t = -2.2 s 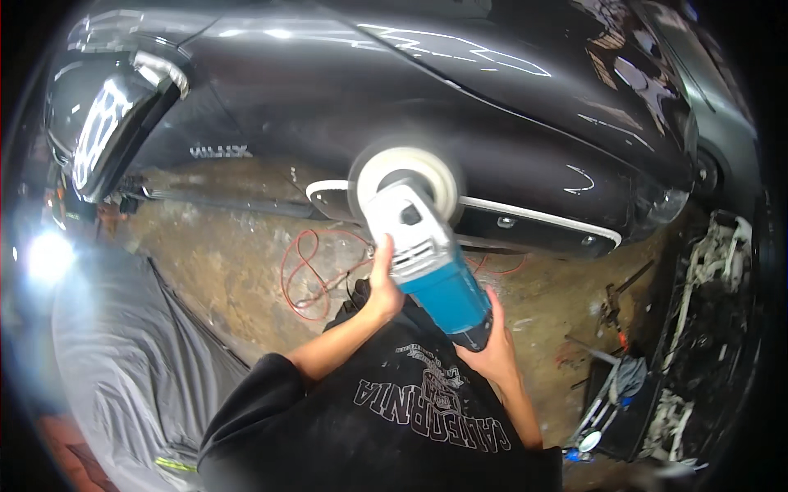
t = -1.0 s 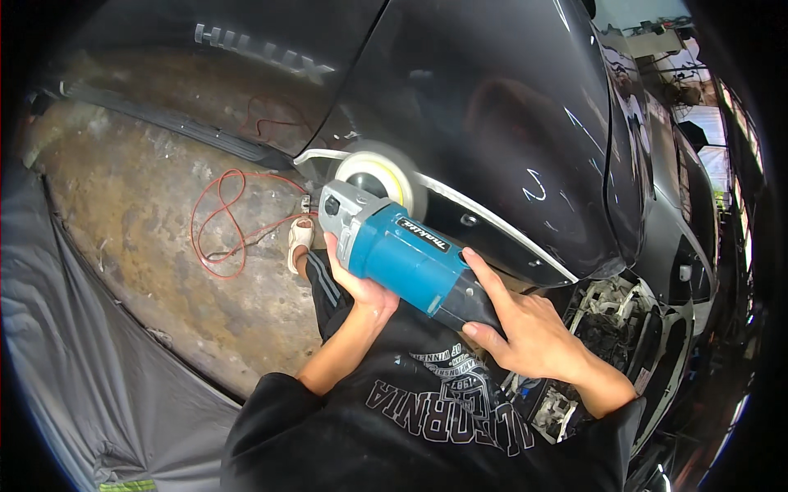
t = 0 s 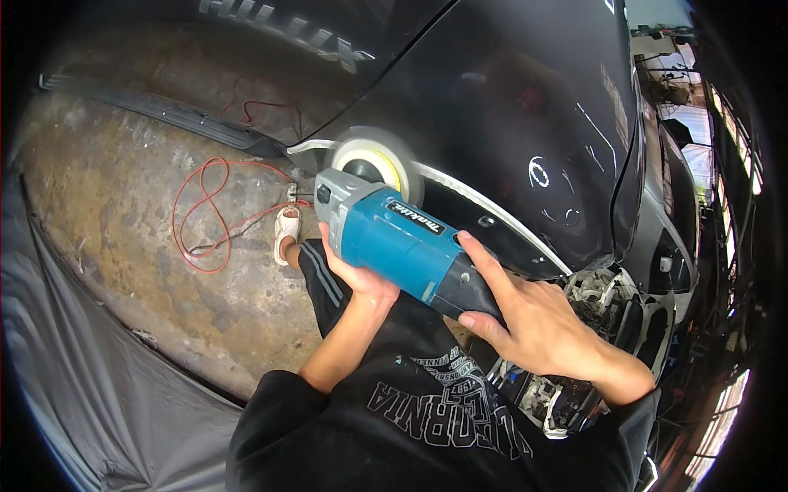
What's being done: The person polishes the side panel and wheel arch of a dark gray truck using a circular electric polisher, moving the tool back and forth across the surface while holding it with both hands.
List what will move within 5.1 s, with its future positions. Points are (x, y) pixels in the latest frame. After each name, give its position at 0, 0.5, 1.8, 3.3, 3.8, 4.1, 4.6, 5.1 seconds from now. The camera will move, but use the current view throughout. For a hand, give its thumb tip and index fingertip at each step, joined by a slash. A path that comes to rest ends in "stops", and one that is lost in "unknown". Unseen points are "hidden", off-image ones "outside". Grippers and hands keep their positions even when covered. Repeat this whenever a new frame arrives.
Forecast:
teal Makita electric polisher: (388, 236) (367, 221) (450, 238) (345, 214) (337, 214) (355, 219) (323, 205) (437, 226)
left hand: (321, 227)/(361, 195) (306, 217)/(345, 186) (364, 236)/(407, 195) (284, 203)/(323, 175) (288, 199)/(326, 175) (301, 203)/(341, 180) (275, 194)/(314, 172) (331, 207)/(385, 164)
right hand: (474, 318)/(476, 231) (456, 301)/(457, 214) (555, 332)/(555, 239) (419, 286)/(420, 204) (416, 286)/(418, 208) (450, 312)/(451, 213) (390, 273)/(388, 201) (560, 345)/(545, 255)

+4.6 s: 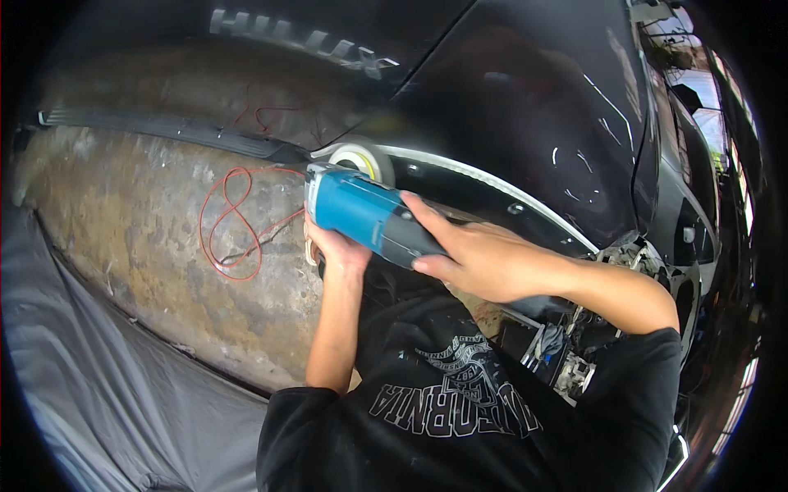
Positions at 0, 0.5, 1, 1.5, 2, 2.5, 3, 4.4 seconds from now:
teal Makita electric polisher: (355, 207) (469, 219) (464, 222) (432, 221) (397, 221) (541, 213) (547, 217) (535, 266)
left hand: (305, 200)/(340, 175) (366, 210)/(412, 164) (376, 219)/(422, 173) (357, 223)/(392, 183) (331, 217)/(366, 186) (428, 184)/(462, 135) (453, 196)/(464, 143) (521, 251)/(522, 235)
right hand: (428, 266)/(418, 198) (591, 322)/(570, 238) (581, 309)/(558, 233) (540, 295)/(512, 223) (484, 276)/(460, 214) (609, 304)/(616, 242) (594, 298)/(608, 245) (530, 335)/(564, 284)

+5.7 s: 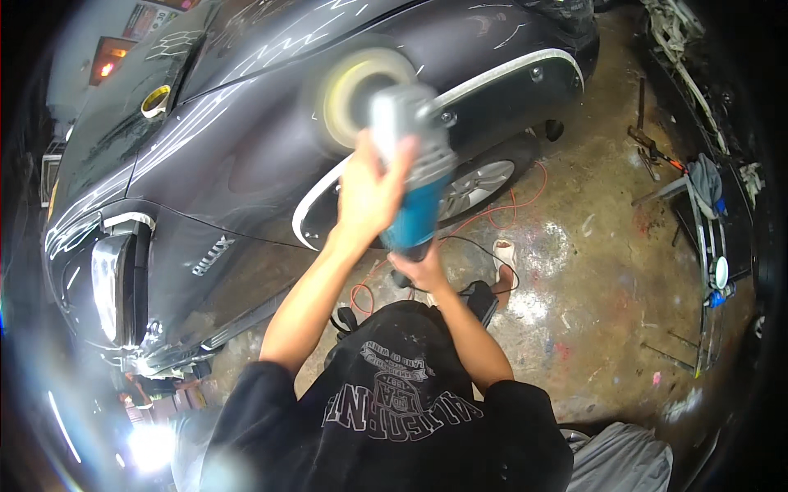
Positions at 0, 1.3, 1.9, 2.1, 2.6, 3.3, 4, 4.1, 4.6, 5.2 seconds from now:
teal Makita electric polisher: (412, 178) (532, 108) (343, 228) (335, 243) (303, 220) (144, 197) (140, 176) (141, 156) (148, 131) (203, 162)
left hand: (410, 140)/(384, 139) (517, 68)/(487, 76) (287, 247)/(306, 215) (278, 272)/(296, 234) (252, 258)/(264, 223) (90, 208)/(125, 182) (86, 190)/(126, 162) (87, 168)/(131, 144) (101, 139)/(141, 130) (142, 203)/(176, 171)
right hand: (391, 257)/(414, 214) (535, 221)/(557, 167) (433, 295)/(419, 209) (431, 294)/(397, 207) (404, 251)/(359, 176) (207, 275)/(212, 184) (184, 248)/(210, 168) (174, 227)/(212, 151) (162, 176)/(211, 115) (299, 207)/(284, 133)

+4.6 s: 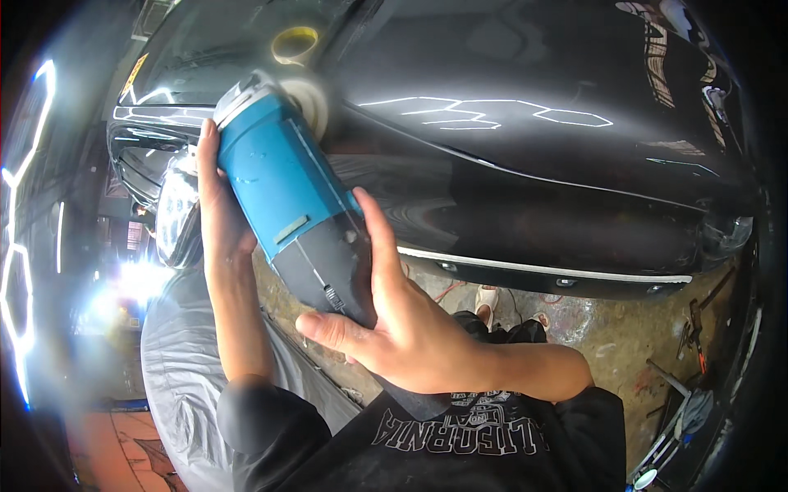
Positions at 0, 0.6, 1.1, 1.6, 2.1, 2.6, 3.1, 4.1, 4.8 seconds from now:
teal Makita electric polisher: (277, 172) (337, 231) (307, 220) (368, 257) (304, 222) (294, 220) (297, 219) (301, 225) (426, 187)
left hand: (204, 128)/(264, 119) (250, 227)/(296, 185) (233, 232)/(275, 182) (298, 286)/(348, 223) (234, 223)/(261, 186) (210, 184)/(259, 149) (219, 184)/(267, 150) (245, 230)/(269, 193) (359, 231)/(374, 164)
right hand: (306, 324)/(367, 201) (411, 369)/(431, 252) (388, 326)/(394, 222) (448, 349)/(450, 265) (380, 331)/(388, 229) (352, 357)/(388, 246) (352, 349)/(386, 242) (372, 307)/(366, 217) (496, 374)/(558, 232)

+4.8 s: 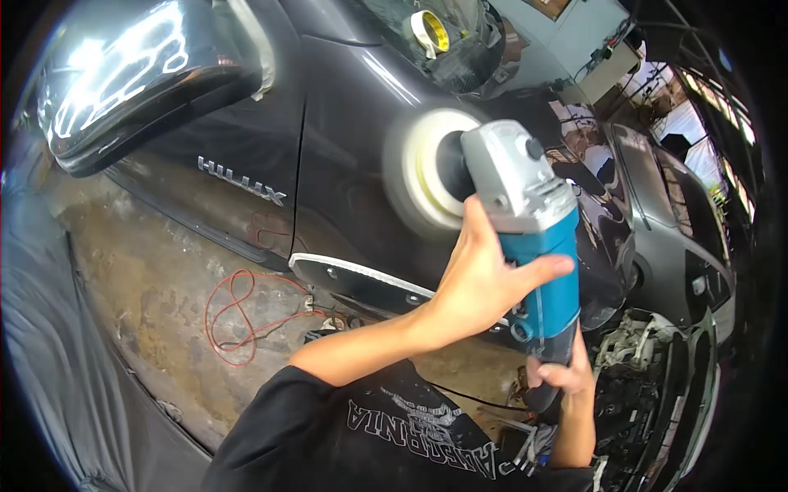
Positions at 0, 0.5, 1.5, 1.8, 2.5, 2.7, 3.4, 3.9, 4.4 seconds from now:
teal Makita electric polisher: (529, 240) (543, 168) (532, 239) (486, 165) (459, 305) (422, 264) (352, 202) (375, 202) (384, 164)
left hand: (566, 263)/(504, 202) (572, 159)/(501, 131) (551, 256)/(510, 204) (503, 167)/(443, 127) (456, 338)/(431, 261) (401, 288)/(395, 223) (269, 190)/(321, 134) (278, 209)/(342, 139) (282, 166)/(365, 107)
right hand: (539, 374)/(558, 291) (590, 305)/(566, 255) (554, 357)/(559, 277) (522, 303)/(527, 214) (464, 393)/(500, 330) (432, 367)/(476, 301) (416, 327)/(425, 224) (482, 332)/(482, 210) (503, 310)/(497, 168)

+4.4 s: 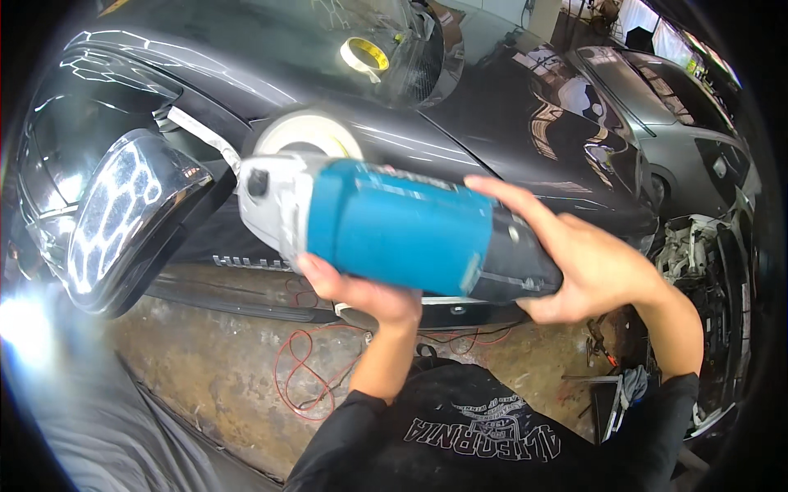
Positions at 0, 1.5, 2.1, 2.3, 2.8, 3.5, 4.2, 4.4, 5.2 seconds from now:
teal Makita electric polisher: (376, 221) (491, 295) (413, 323) (397, 293) (419, 284) (406, 255) (461, 192) (477, 180) (422, 211)
left hand: (288, 260)/(338, 169) (478, 310)/(446, 268) (353, 352)/(372, 288) (321, 315)/(346, 243) (344, 313)/(370, 244) (357, 186)/(350, 172) (407, 63)/(406, 115) (431, 54)/(428, 105) (323, 124)/(351, 131)
right hand: (534, 306)/(480, 178) (521, 371)/(535, 301) (503, 369)/(484, 305) (518, 336)/(484, 250) (530, 344)/(501, 260) (449, 397)/(461, 288) (530, 343)/(485, 239) (537, 325)/(496, 229) (479, 362)/(484, 238)

